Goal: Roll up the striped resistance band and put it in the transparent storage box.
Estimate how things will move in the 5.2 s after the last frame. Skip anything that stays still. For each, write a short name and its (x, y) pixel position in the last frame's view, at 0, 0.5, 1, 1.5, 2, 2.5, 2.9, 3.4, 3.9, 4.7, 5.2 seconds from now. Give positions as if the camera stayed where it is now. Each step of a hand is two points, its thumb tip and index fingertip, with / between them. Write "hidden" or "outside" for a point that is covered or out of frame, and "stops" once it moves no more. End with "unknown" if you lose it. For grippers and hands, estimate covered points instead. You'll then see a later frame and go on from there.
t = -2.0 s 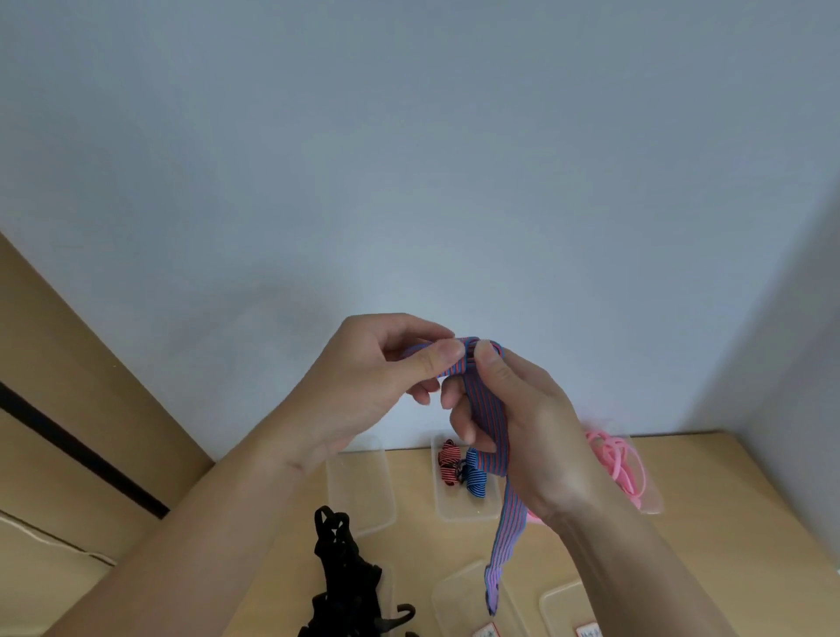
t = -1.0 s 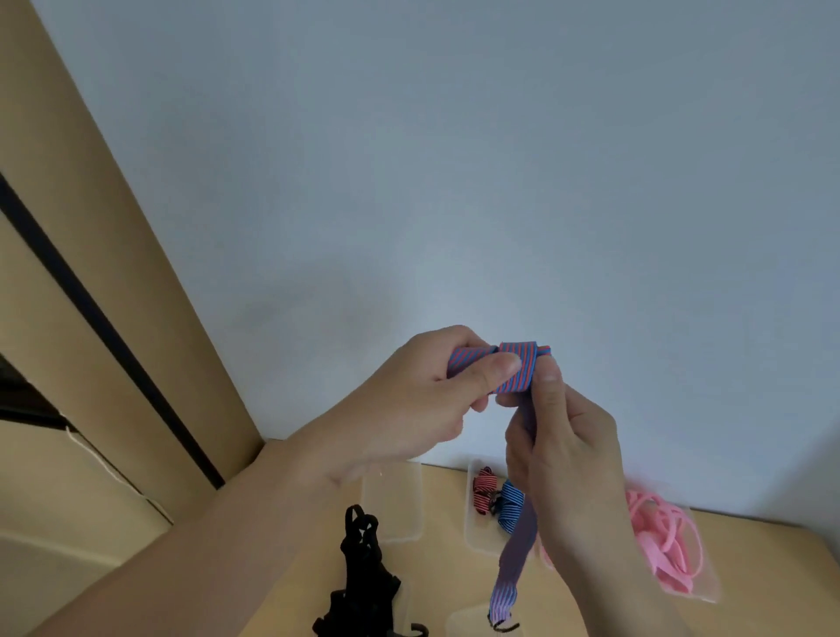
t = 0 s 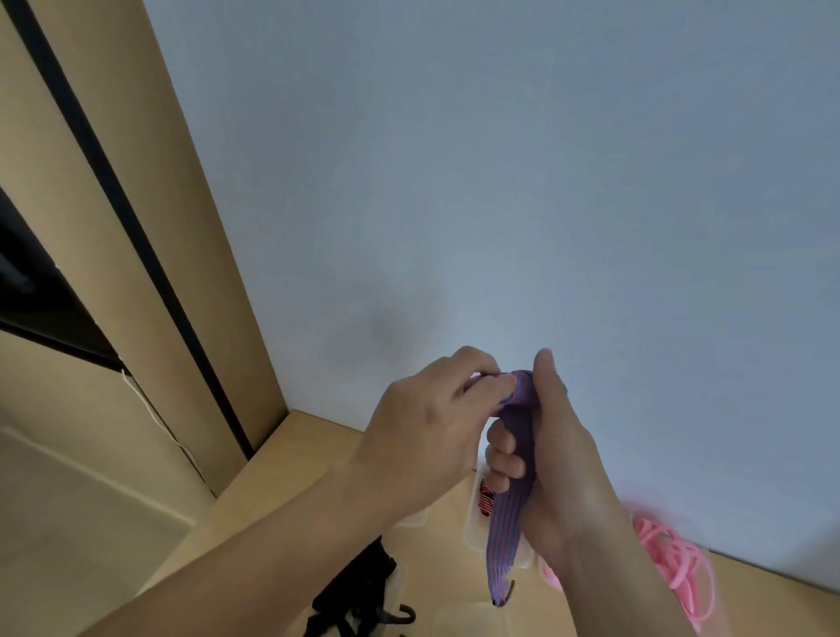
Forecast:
purple striped resistance band: (516, 394) (558, 398) (595, 402) (632, 399) (602, 394) (606, 409) (589, 423) (575, 376) (588, 395) (587, 401) (565, 395)
left hand: (488, 397)/(509, 385) (536, 398)/(530, 386) (564, 391)/(551, 395) (583, 411)/(589, 400) (585, 392)/(612, 379) (571, 414)/(615, 370) (579, 443)/(608, 394) (557, 373)/(571, 392) (550, 397)/(578, 362) (546, 413)/(589, 374) (564, 403)/(566, 395)
right hand: (535, 354)/(487, 398) (571, 373)/(517, 423) (587, 381)/(561, 420) (613, 366)/(580, 426) (601, 374)/(567, 469) (622, 384)/(563, 439) (608, 388)/(586, 435) (594, 408)/(574, 418) (602, 375)/(565, 405) (590, 374)/(550, 421) (576, 404)/(536, 440)

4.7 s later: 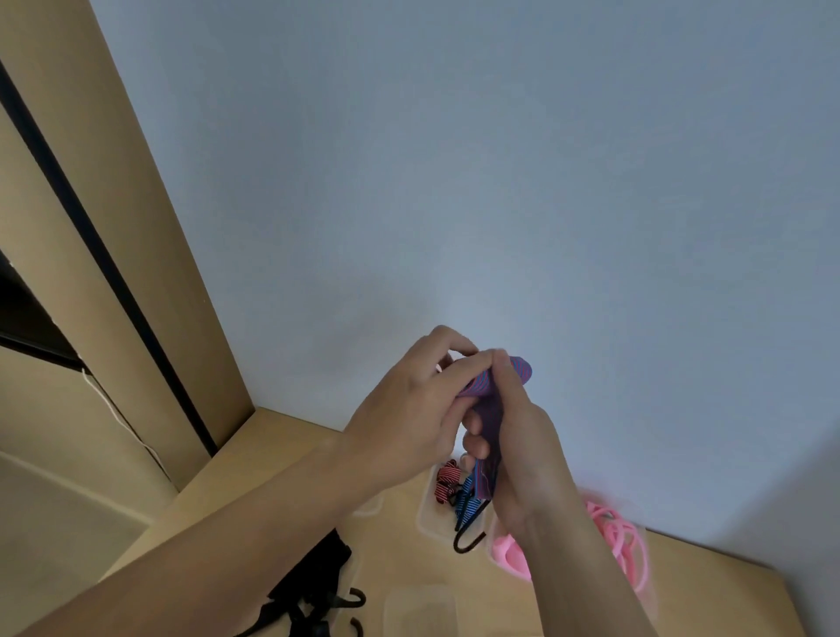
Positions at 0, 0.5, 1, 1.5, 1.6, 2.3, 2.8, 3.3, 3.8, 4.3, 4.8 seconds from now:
purple striped resistance band: (493, 378) (476, 373) (471, 333) (475, 348) (488, 359) (467, 378) (450, 388) (448, 386) (460, 390) (470, 399) (450, 483)
left hand: (460, 391)/(497, 354) (473, 380)/(480, 374) (467, 339)/(474, 322) (474, 357)/(475, 324) (474, 378)/(484, 328) (467, 339)/(488, 347) (471, 410)/(478, 357) (473, 392)/(483, 358) (483, 410)/(480, 351) (499, 417)/(490, 353) (432, 489)/(456, 464)
right hand: (494, 353)/(458, 397) (482, 380)/(449, 416) (476, 398)/(435, 411) (553, 377)/(509, 400) (545, 382)/(499, 394) (499, 366)/(454, 378) (461, 409)/(473, 465) (425, 427)/(407, 439) (502, 358)/(424, 366) (494, 372)/(449, 377) (457, 505)/(442, 478)

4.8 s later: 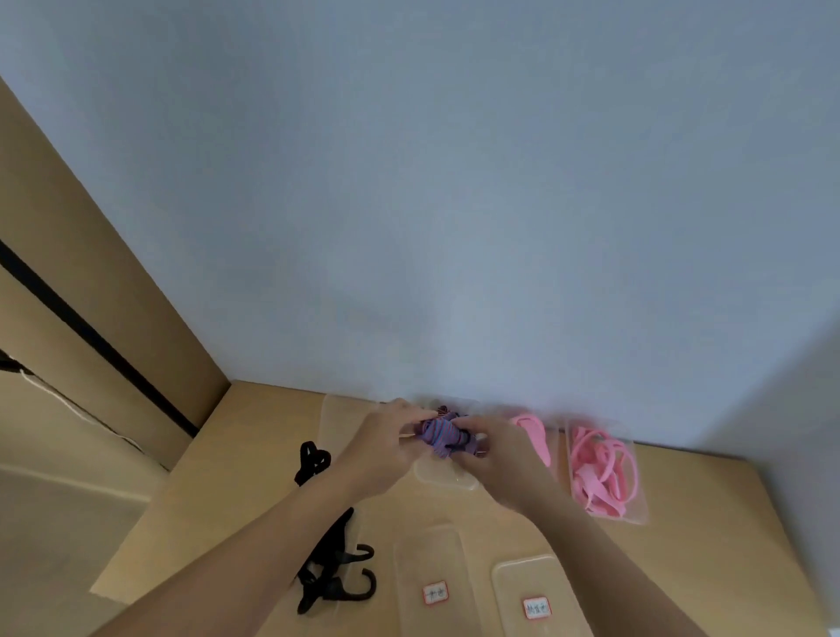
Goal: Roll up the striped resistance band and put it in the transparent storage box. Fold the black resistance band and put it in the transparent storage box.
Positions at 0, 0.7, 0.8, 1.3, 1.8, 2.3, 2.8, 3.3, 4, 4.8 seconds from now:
purple striped resistance band: (444, 433) (444, 462) (444, 462) (437, 467) (430, 473) stops
black resistance band with hooks: (328, 539) (328, 539) (328, 539) (328, 539) (340, 519) (334, 513) (311, 483) (283, 486) (312, 465) (328, 428)
black resistance band with hooks: (315, 575) (315, 575) (315, 575) (315, 575) (281, 591) (273, 565) (257, 560) (283, 539) stops
left hand: (425, 445)/(447, 416) (428, 465)/(434, 455) (425, 465)/(432, 457) (381, 462)/(387, 431) (300, 557)/(305, 554) (288, 538)/(289, 539) (269, 490)/(278, 465) (266, 436)/(268, 436) (227, 370)/(222, 376) (220, 377)/(210, 398)
right hand: (453, 457)/(435, 434) (467, 474)/(462, 471) (471, 474)/(463, 472) (425, 471)/(423, 465) (362, 565)/(364, 532) (329, 503)/(330, 515) (277, 434)/(285, 454) (221, 387)/(226, 395) (279, 423)/(259, 419) (272, 368)/(252, 359)

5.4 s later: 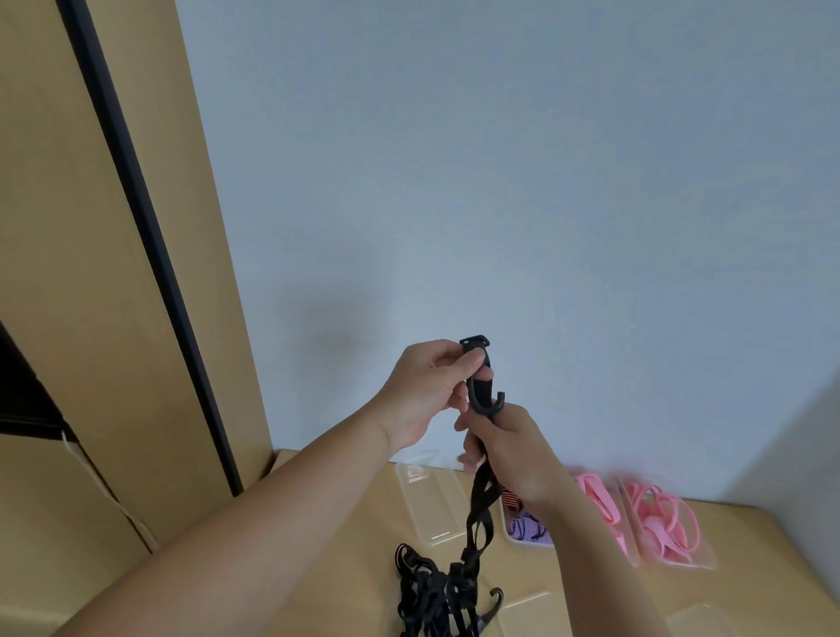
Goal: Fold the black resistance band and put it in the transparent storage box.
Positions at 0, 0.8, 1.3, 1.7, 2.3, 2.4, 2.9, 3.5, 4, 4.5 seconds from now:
black resistance band with hooks: (483, 440) (493, 436) (491, 449) (480, 478) (477, 424) (468, 416) (477, 437) (455, 458) (488, 437) (462, 412)
left hand: (475, 356)/(479, 368) (475, 375)/(467, 373) (470, 433)/(483, 435) (468, 450)/(486, 460) (459, 412)/(467, 413) (448, 409)/(457, 407) (464, 432)/(469, 427) (459, 406)/(476, 437) (477, 409)/(490, 426) (465, 413)/(463, 414)
right hand: (466, 410)/(462, 436) (460, 435)/(468, 425) (476, 444)/(496, 412) (470, 373)/(483, 423) (465, 453)/(465, 471) (460, 472)/(467, 490) (499, 411)/(505, 419) (460, 417)/(454, 435) (505, 388)/(493, 419) (442, 465)/(451, 490)

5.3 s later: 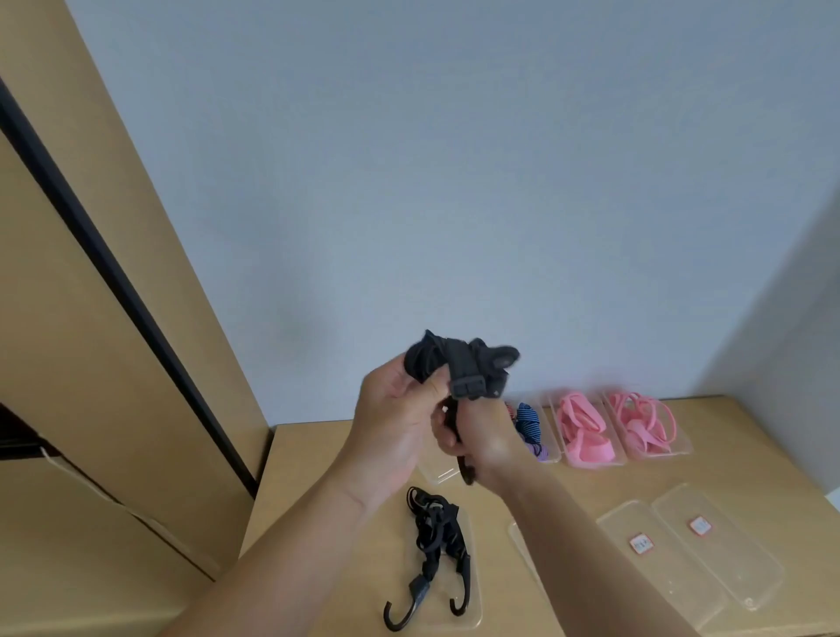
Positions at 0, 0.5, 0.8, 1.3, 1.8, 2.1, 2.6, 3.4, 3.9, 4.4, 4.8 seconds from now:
black resistance band with hooks: (459, 366) (424, 359) (400, 346) (421, 357) (437, 374) (442, 383) (455, 378) (510, 348) (490, 397) (451, 401) (437, 425)
transparent storage box: (438, 462) (438, 462) (438, 462) (438, 462) (438, 462) (438, 462) (438, 462) (438, 462) (438, 462) (438, 462) (432, 435)
left hand: (454, 363)/(462, 364) (413, 366)/(415, 362) (392, 346)/(395, 350) (411, 362)/(407, 352) (401, 380)/(426, 364) (417, 386)/(438, 370) (461, 374)/(466, 364) (530, 330)/(536, 314) (520, 371)/(529, 352) (462, 376)/(464, 370) (437, 401)/(422, 399)
right hand: (444, 370)/(437, 408) (422, 406)/(438, 417) (387, 451)/(389, 430) (467, 347)/(450, 377) (447, 319)/(473, 362) (455, 331)/(477, 371) (481, 337)/(512, 371) (523, 370)/(517, 335) (510, 416)/(511, 387) (464, 407)/(461, 389) (425, 430)/(434, 432)

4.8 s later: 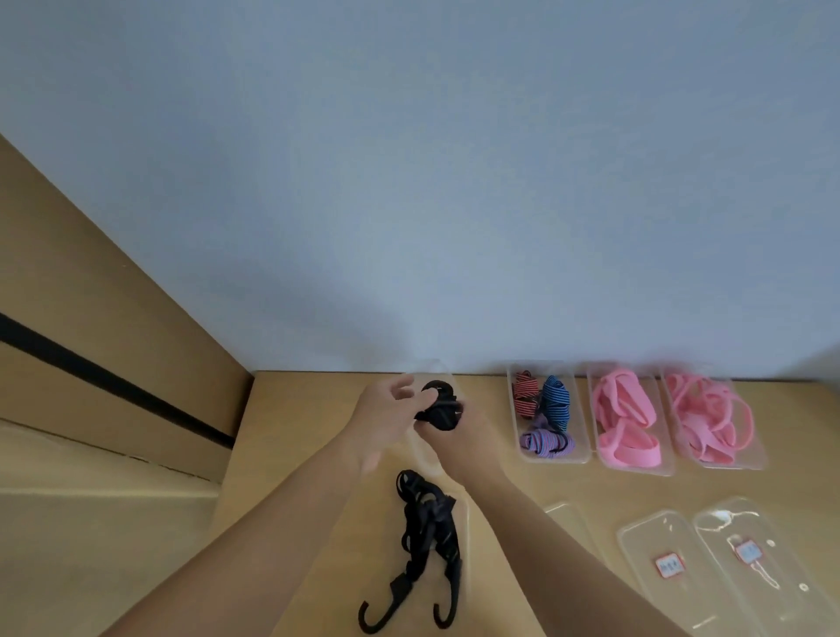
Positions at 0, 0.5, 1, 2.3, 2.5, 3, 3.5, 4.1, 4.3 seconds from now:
black resistance band with hooks: (438, 406) (421, 394) (425, 397) (415, 406) stops
black resistance band with hooks: (428, 525) (428, 525) (428, 525) (421, 521) (424, 521) (423, 512) (417, 536) (478, 534) (483, 510)
left hand: (438, 391)/(420, 377) (403, 397)/(408, 371) (404, 388)/(413, 383) (376, 605)/(373, 598) (387, 624)/(384, 595) (390, 572)/(397, 587) (398, 552)/(416, 553) (458, 511)/(493, 490) (458, 414)/(466, 433)
right hand: (419, 426)/(431, 428) (408, 401)/(407, 406) (415, 408)/(416, 402) (443, 573)/(435, 577) (439, 635)/outside (450, 587)/(431, 562) (423, 517)/(399, 485) (445, 479)/(451, 517) (428, 494)/(418, 526)

